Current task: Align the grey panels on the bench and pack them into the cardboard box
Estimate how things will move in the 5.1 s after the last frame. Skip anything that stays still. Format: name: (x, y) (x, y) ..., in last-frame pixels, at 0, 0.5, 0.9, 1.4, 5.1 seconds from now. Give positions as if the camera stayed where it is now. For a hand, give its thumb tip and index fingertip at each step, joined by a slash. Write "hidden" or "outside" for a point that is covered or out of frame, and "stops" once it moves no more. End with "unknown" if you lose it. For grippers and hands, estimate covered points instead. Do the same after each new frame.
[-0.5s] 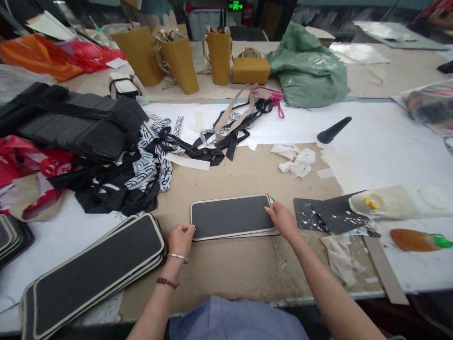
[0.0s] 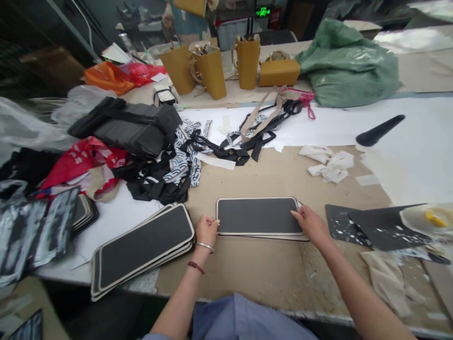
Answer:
grey panel with cream border: (258, 216) (259, 217) (255, 218) (255, 220) (163, 240)
left hand: (216, 220)/(214, 223) (232, 222)/(232, 213) (246, 216)/(243, 200) (246, 215)/(241, 198) (50, 283)/(71, 273)
right hand: (292, 212)/(297, 217) (292, 212)/(297, 217) (288, 207)/(295, 206) (271, 208)/(277, 189) (182, 223)/(192, 215)

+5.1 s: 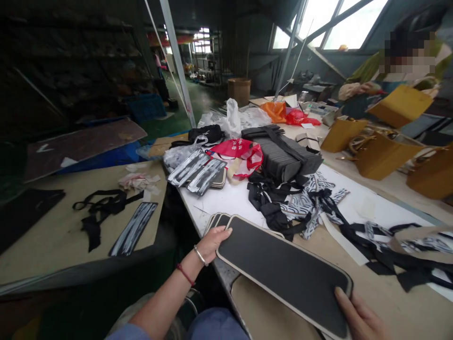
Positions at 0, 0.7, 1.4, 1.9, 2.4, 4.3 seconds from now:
grey panel with cream border: (283, 271) (247, 246) stops
grey panel with cream border: (207, 177) (207, 177) (207, 177) (204, 174) (262, 195) outside
left hand: (236, 231)/(237, 232) (219, 222)/(221, 221) (206, 206)/(204, 208) (199, 184)/(197, 189) (302, 215)/(289, 220) outside/(379, 339)
right hand: (337, 293)/(330, 284) (289, 253)/(286, 256) unknown

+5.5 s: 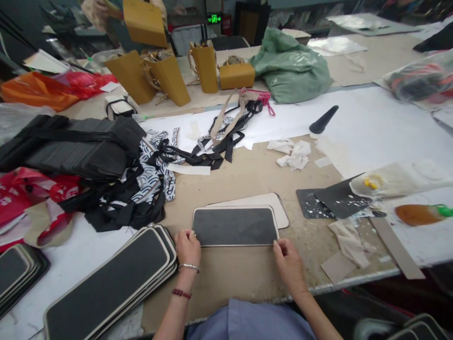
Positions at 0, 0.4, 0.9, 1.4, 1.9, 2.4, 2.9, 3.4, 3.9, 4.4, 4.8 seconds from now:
grey panel with cream border: (234, 227) (235, 226) (240, 219) stops
left hand: (190, 233)/(192, 234) (191, 233)/(194, 235) (199, 232)/(202, 234) (200, 234)/(203, 235) (200, 234)/(203, 235) (200, 234)/(203, 236) (200, 234)/(203, 236) (199, 233)/(203, 234) (244, 227)/(237, 211) (240, 225)/(232, 207) (235, 225)/(231, 208)
right hand: (276, 243)/(276, 247) (276, 241)/(277, 246) (282, 226)/(283, 230) (277, 214)/(284, 224) (277, 217)/(283, 223) (277, 216)/(283, 224) (277, 218)/(283, 224) (277, 219)/(282, 224) (276, 218)/(282, 224) (278, 214)/(282, 218) (234, 218)/(235, 199)

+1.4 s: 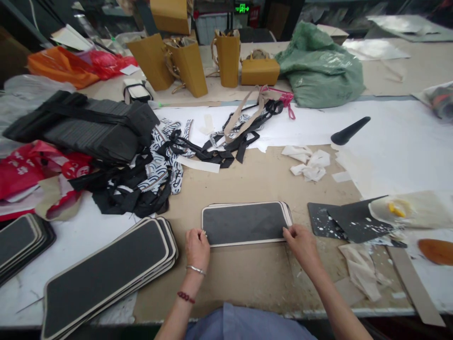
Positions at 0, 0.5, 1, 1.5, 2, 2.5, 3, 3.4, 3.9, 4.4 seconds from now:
left hand: (201, 233)/(204, 236) (201, 233)/(205, 235) (201, 233)/(204, 236) (201, 233)/(204, 236) (201, 232)/(204, 233) (248, 234)/(243, 216) (243, 231)/(238, 211) (238, 230)/(237, 211) (242, 230)/(237, 210) (217, 223)/(203, 210)
right hand: (285, 227)/(291, 238) (284, 229)/(290, 237) (285, 229)/(290, 238) (284, 230)/(290, 238) (284, 231)/(289, 238) (282, 230)/(289, 237) (286, 226)/(289, 231) (238, 223)/(242, 203) (259, 215)/(272, 196) (260, 215)/(272, 197)

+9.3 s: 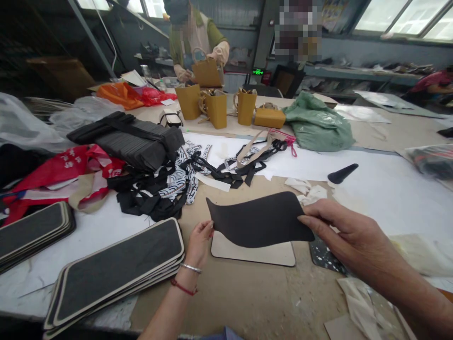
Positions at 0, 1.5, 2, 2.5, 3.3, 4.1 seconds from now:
grey panel with cream border: (258, 220) (251, 239) (254, 240) stops
left hand: (215, 222)/(212, 223) (216, 240)/(215, 247) (214, 242)/(215, 247) (215, 243)/(214, 248) (218, 243)/(233, 234) (238, 243)/(241, 228)
right hand: (304, 221)/(303, 222) (287, 242)/(291, 247) (286, 242)/(290, 248) (286, 242)/(289, 247) (287, 242)/(289, 246) (283, 236)/(290, 239)

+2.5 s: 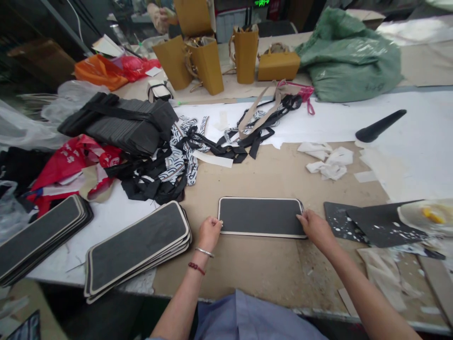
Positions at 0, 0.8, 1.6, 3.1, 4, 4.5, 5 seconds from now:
grey panel with cream border: (260, 216) (261, 215) (262, 216) (253, 213) (261, 215) (258, 233) (253, 262)
left hand: (221, 221)/(220, 226) (223, 222)/(239, 211) (245, 220)/(247, 205) (225, 218)/(220, 204) (238, 214)/(238, 214) unknown
right hand: (299, 216)/(302, 221) (301, 216)/(302, 220) (295, 211)/(304, 212) (274, 208)/(277, 194) (278, 210)/(280, 197) unknown

